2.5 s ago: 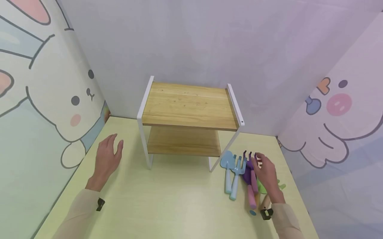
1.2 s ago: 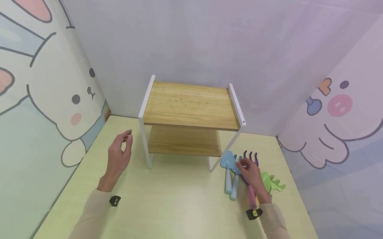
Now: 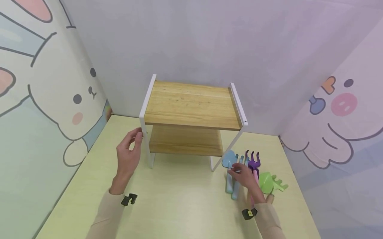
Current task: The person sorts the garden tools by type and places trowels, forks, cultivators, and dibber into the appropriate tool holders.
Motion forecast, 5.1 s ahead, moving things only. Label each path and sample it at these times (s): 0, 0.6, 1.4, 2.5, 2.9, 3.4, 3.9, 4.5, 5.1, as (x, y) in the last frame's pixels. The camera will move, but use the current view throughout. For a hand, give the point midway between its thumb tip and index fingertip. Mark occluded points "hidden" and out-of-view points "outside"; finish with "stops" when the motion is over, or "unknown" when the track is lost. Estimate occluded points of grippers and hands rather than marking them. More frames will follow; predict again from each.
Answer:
light blue trowel: (229, 169) (228, 169) (230, 169) (237, 168) (241, 168) (244, 170) stops
left hand: (140, 133) (146, 134) (145, 134) (146, 135) stops
right hand: (232, 171) (229, 177) (230, 177) (239, 177) (242, 179) (245, 181) (247, 183) (248, 185) (248, 186)

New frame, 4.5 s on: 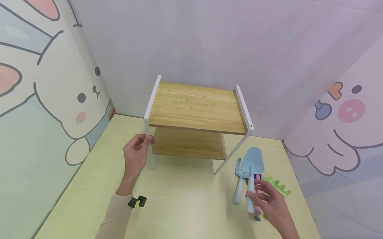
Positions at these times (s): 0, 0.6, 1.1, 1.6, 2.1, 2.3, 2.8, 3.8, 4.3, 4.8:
light blue trowel: (251, 176) (250, 176) (246, 172) (238, 162) (233, 149) (229, 141) (218, 129) (200, 112) (192, 107) (184, 103)
right hand: (252, 189) (252, 191) (249, 188) (244, 179) (239, 166) (236, 158) (224, 143) (203, 122) (193, 115) (184, 110)

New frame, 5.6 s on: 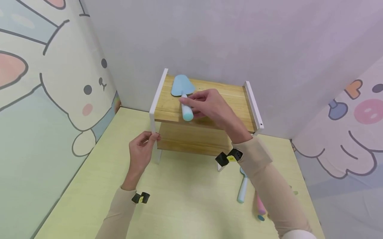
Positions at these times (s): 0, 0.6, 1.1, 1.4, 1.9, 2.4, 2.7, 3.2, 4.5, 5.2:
right hand: (181, 102) (177, 97) (184, 99) (189, 104) (200, 111) (212, 124) (215, 135) (221, 152) (239, 174) (245, 180)

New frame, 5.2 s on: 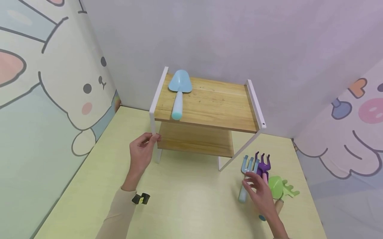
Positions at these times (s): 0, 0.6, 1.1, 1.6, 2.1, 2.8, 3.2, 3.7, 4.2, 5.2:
light blue garden fork: (247, 179) (247, 179) (247, 179) (242, 176) (243, 177) (249, 176) (249, 179) (249, 181) (246, 183) (212, 173)
right hand: (247, 181) (250, 185) (247, 186) (247, 186) (247, 187) (252, 189) (254, 192) (255, 196) (252, 198) (232, 194)

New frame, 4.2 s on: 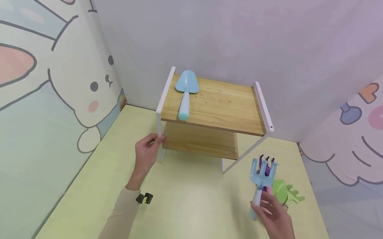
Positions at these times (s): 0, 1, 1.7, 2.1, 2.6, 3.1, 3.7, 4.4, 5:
light blue garden fork: (259, 188) (236, 181) (226, 168) (222, 160) (216, 152) (212, 143) (205, 135) (197, 129) (188, 127)
right hand: (257, 202) (236, 196) (227, 184) (224, 174) (217, 164) (212, 155) (205, 145) (196, 135) (187, 130)

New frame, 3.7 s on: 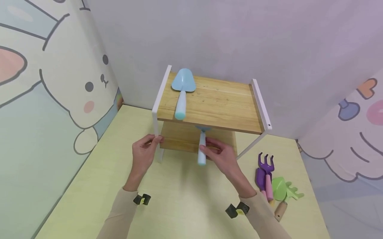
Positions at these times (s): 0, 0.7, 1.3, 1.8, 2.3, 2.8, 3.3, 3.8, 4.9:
light blue garden fork: (203, 135) (194, 129) (185, 127) (182, 125) stops
right hand: (203, 144) (193, 134) (184, 130) (182, 128) (179, 128) (180, 126) (184, 131) (189, 135) (207, 148)

